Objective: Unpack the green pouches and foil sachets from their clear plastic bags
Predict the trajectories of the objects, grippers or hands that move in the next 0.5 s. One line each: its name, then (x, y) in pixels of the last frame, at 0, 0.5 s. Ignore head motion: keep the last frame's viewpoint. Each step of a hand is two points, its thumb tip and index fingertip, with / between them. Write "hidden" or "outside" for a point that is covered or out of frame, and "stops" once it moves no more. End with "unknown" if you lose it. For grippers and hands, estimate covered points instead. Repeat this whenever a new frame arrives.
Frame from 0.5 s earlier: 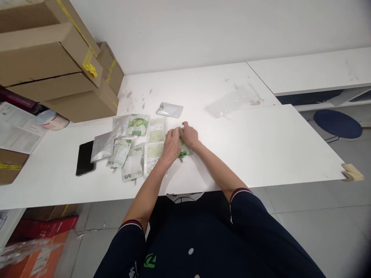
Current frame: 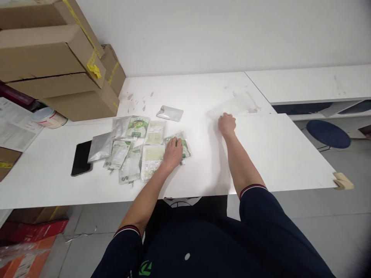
green spouted pouch in clear wrapping: (179, 148) (171, 147)
empty clear plastic bag: (230, 107) (222, 119)
left hand: (181, 147)/(180, 139) (198, 143)/(189, 125)
right hand: (221, 114)/(224, 113) (241, 124)/(243, 126)

